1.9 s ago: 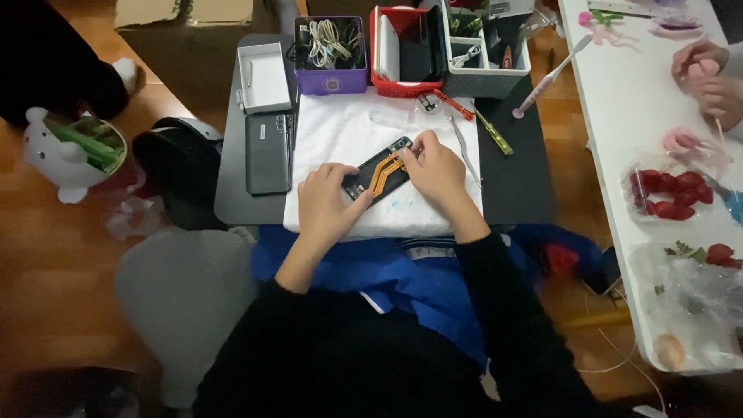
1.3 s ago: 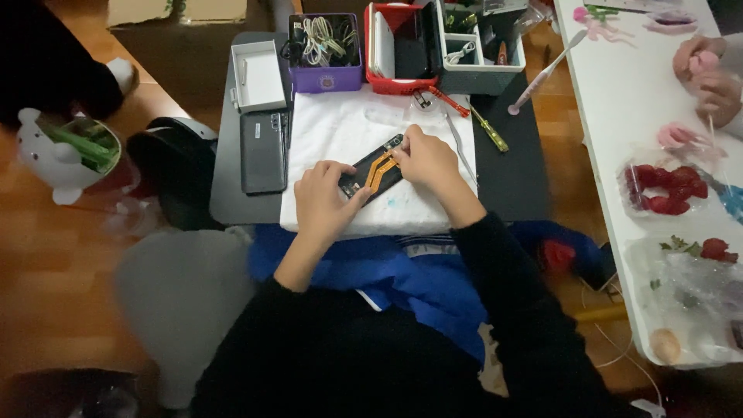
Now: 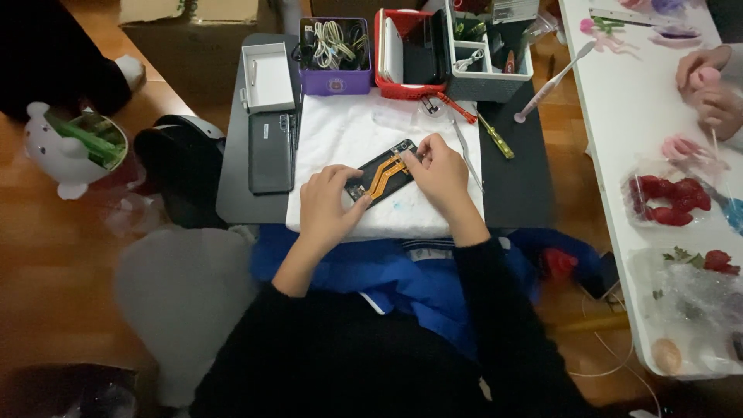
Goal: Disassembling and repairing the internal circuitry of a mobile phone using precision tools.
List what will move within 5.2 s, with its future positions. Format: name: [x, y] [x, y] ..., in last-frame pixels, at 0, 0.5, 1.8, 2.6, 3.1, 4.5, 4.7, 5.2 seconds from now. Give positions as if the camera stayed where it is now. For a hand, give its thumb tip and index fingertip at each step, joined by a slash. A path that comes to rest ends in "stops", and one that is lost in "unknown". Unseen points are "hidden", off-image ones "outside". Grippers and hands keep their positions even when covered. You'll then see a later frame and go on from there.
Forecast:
opened smartphone with orange flex cables: [382, 173] [381, 172] [397, 181] stops
left hand: [369, 198]/[361, 173] [369, 198]/[361, 174] [383, 220]/[381, 202] [385, 219]/[382, 210] stops
right hand: [405, 154]/[418, 157] [400, 159]/[415, 157] [423, 151]/[430, 149] [440, 111]/[438, 108] [435, 111]/[436, 116] [393, 139]/[397, 138] [394, 139]/[398, 139] [399, 143]/[399, 144]

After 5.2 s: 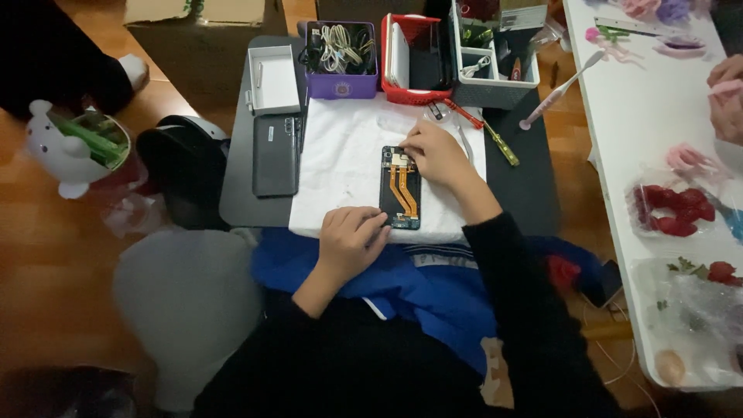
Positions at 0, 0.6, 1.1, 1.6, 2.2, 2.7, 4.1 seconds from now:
right hand: [404, 149]/[404, 149] [413, 160]/[402, 156] [412, 155]/[404, 159] [425, 153]/[404, 150] [417, 153]/[401, 149] stops

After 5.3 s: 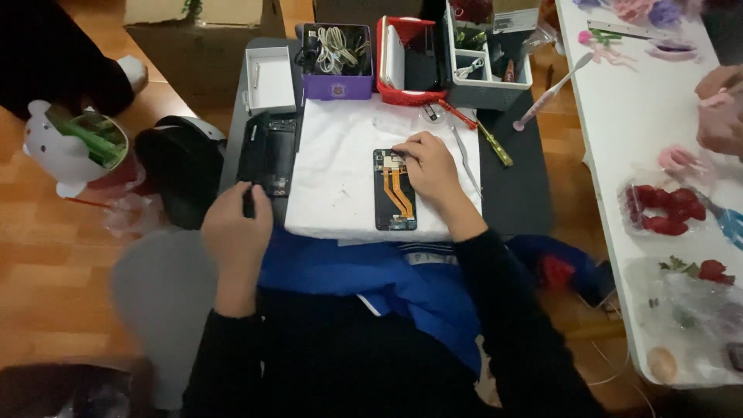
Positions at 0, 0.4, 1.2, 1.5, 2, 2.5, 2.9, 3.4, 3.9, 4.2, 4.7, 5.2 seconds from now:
phone back cover, blue outside and black inside: [253, 156] [237, 153] [241, 157] [244, 154] [256, 152] [264, 155] stops
black phone midframe: [280, 157] [280, 157] [280, 157] [280, 157] [280, 157] [260, 153] [274, 148] [356, 210] [379, 218] [383, 216] [381, 217] [390, 207]
left hand: [258, 188]/[252, 186] [219, 190]/[210, 172] [233, 195]/[220, 184] [240, 193]/[231, 182] [256, 198]/[249, 172] [241, 188]/[240, 189] [231, 191]/[234, 183] [315, 175]/[319, 172] [349, 185]/[360, 182] [356, 193]/[364, 190] [353, 196]/[349, 180] [363, 187]/[359, 173]
right hand: [411, 154]/[395, 149] [410, 154]/[396, 150] [409, 153]/[394, 149] [408, 154]/[395, 149] [408, 155]/[395, 150] [413, 152]/[400, 130] [414, 148]/[402, 131] [410, 200]/[393, 183] [404, 248]/[399, 234] [405, 246]/[402, 233] [403, 249]/[399, 236] [413, 238]/[419, 212]

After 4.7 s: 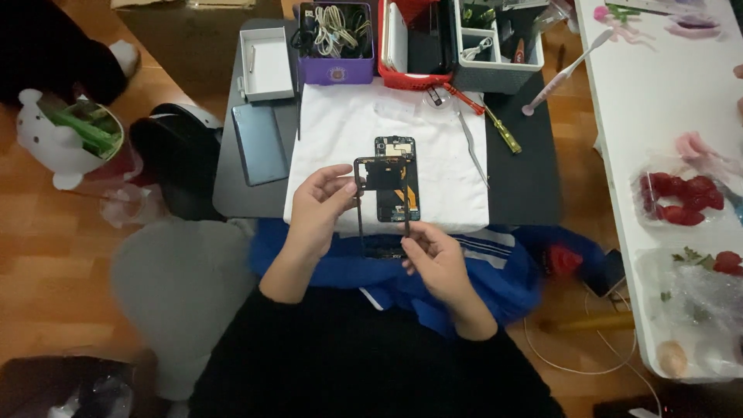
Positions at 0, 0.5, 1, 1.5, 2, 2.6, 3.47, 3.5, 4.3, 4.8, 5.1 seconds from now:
opened smartphone with orange flex cables: [397, 179] [397, 179] [397, 179] [397, 178] [398, 179] [394, 196] [384, 186] [383, 185] [375, 202] [373, 189] [376, 174]
black phone midframe: [382, 208] [391, 197] [397, 173] [396, 177] [397, 178] [393, 196] [384, 185] [383, 185] hidden hidden hidden
left hand: [352, 187]/[348, 169] [363, 177]/[359, 162] [373, 149]/[372, 131] [372, 148]/[374, 139] [375, 155]/[375, 151] [387, 245]/[388, 231] [376, 208]/[379, 215] [376, 208]/[378, 215] [349, 208]/[342, 202] [332, 193]/[324, 195] [328, 178]/[324, 185]
right hand: [404, 241]/[401, 228] [415, 230]/[421, 202] [419, 200]/[423, 176] [423, 197]/[420, 175] [421, 201]/[420, 178] [405, 240]/[402, 229] [399, 214]/[391, 212] [398, 214]/[391, 213] [405, 193]/[411, 191] [412, 186]/[423, 186] [415, 179]/[423, 175]

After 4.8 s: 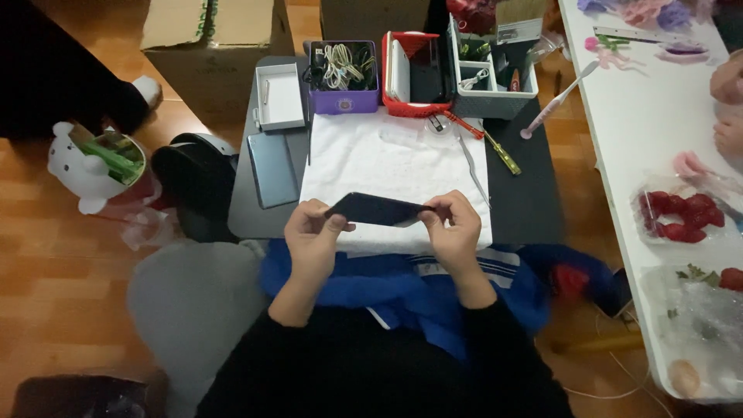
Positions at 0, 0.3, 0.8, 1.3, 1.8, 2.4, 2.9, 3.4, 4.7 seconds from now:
opened smartphone with orange flex cables: [378, 210] [381, 195] [389, 190] [388, 189] [393, 189] [398, 201] [396, 207] [398, 196] [398, 196]
left hand: [340, 215]/[332, 216] [336, 200]/[333, 207] [352, 193]/[355, 185] [373, 203]/[355, 184] [376, 202]/[360, 182] [371, 202]/[377, 197] [374, 209]/[379, 208] [378, 205]/[384, 206] [378, 215]/[370, 174]
right hand: [415, 207]/[426, 207] [419, 201]/[426, 196] [437, 196]/[436, 187] [413, 206]/[424, 184] [420, 205]/[427, 194] [425, 204]/[422, 200] [418, 206]/[414, 211] [422, 199]/[416, 206] [478, 128]/[473, 112]

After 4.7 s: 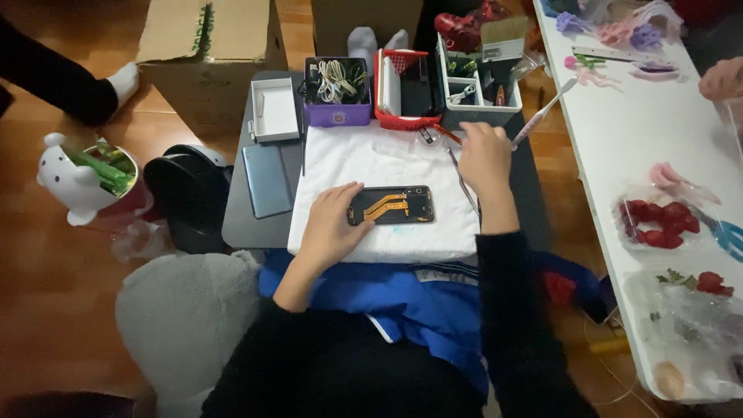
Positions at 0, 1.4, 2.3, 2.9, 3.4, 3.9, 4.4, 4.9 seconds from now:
opened smartphone with orange flex cables: [390, 206] [389, 207] [389, 207] [392, 210] [398, 203] [396, 179] stops
red screwdriver: [448, 134] [454, 108] [428, 139] [458, 139] [460, 142] [463, 139] [449, 148] [449, 147]
small black SIM tray: [426, 136] [426, 136] [431, 139] [434, 140] [435, 141] [435, 141] [425, 152] [426, 154]
left hand: [371, 224]/[363, 183] [379, 158]/[379, 144] [392, 160]/[390, 149] [393, 228]/[401, 204] [396, 214]/[401, 193] [388, 175]/[389, 171] stops
right hand: [465, 141]/[460, 125] [456, 118]/[463, 111] [419, 143]/[426, 136] [433, 133]/[438, 117] [432, 131]/[436, 130] [438, 129]/[435, 129] [422, 137]/[423, 137] [424, 140]/[424, 142]

